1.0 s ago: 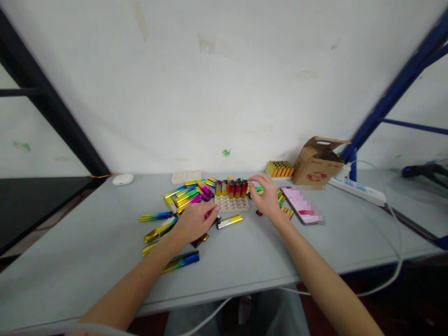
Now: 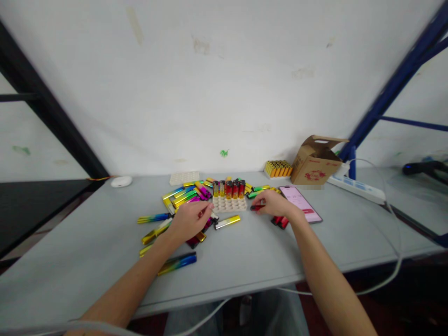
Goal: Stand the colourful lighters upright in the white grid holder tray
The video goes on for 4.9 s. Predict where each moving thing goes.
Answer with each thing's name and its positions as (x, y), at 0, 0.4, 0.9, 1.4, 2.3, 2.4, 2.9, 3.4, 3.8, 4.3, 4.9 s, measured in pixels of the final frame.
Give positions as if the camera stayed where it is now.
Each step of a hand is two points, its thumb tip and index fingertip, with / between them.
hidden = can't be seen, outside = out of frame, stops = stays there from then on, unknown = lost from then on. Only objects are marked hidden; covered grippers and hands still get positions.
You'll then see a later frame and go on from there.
red and gold lighter: (259, 206) (246, 200) (244, 196) (247, 196) (241, 199) (241, 199) (240, 197) (235, 199) (231, 196) (230, 190) (223, 190)
right hand: (258, 212)/(253, 209) (242, 196)/(241, 201) (245, 182)/(243, 201) (248, 181)/(251, 203) (239, 190)/(242, 207) (238, 190)/(242, 207) (244, 184)/(235, 199) (231, 197)/(223, 199) (231, 198)/(228, 183) (233, 193)/(233, 182) (223, 193)/(220, 188)

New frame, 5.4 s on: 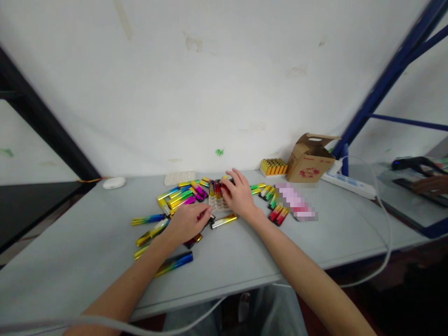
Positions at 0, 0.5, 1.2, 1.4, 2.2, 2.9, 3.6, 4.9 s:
red and gold lighter: (274, 214) (274, 214) (276, 216) (273, 214) (244, 176) (241, 192) stops
left hand: (210, 210)/(207, 218) (213, 217)/(215, 210) (216, 222)/(217, 210) (215, 221)/(217, 210) (214, 219)/(217, 211) stops
right hand: (224, 189)/(219, 184) (262, 181)/(256, 179) (278, 217)/(268, 217) (272, 217)/(265, 218) (241, 178)/(239, 181) (238, 188)/(234, 192) (242, 181)/(245, 199) (242, 183)/(245, 196)

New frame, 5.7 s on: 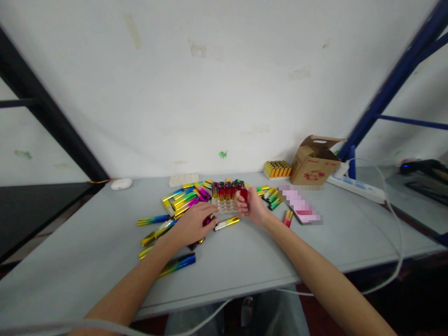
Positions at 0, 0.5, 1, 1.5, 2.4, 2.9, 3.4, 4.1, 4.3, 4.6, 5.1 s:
red and gold lighter: (244, 196) (242, 197) (241, 195) (238, 191) (226, 196) (215, 192) stops
right hand: (242, 189)/(243, 200) (241, 189)/(242, 201) (241, 189)/(237, 192) (234, 193)/(230, 189) (225, 201)/(222, 194) (214, 193)/(210, 187) (215, 196)/(212, 192) (215, 195)/(211, 191) (216, 195)/(211, 191) (217, 194)/(214, 191) (221, 193)/(216, 189)

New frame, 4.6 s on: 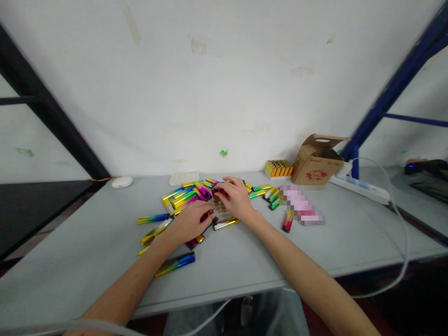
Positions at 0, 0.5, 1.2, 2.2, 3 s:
left hand: (214, 215)/(215, 213) (213, 215)/(215, 213) (203, 201)/(207, 203) stops
right hand: (217, 193)/(214, 189) (221, 192)/(216, 187) (245, 185)/(243, 187) (214, 226)/(208, 220) (301, 220)/(281, 220)

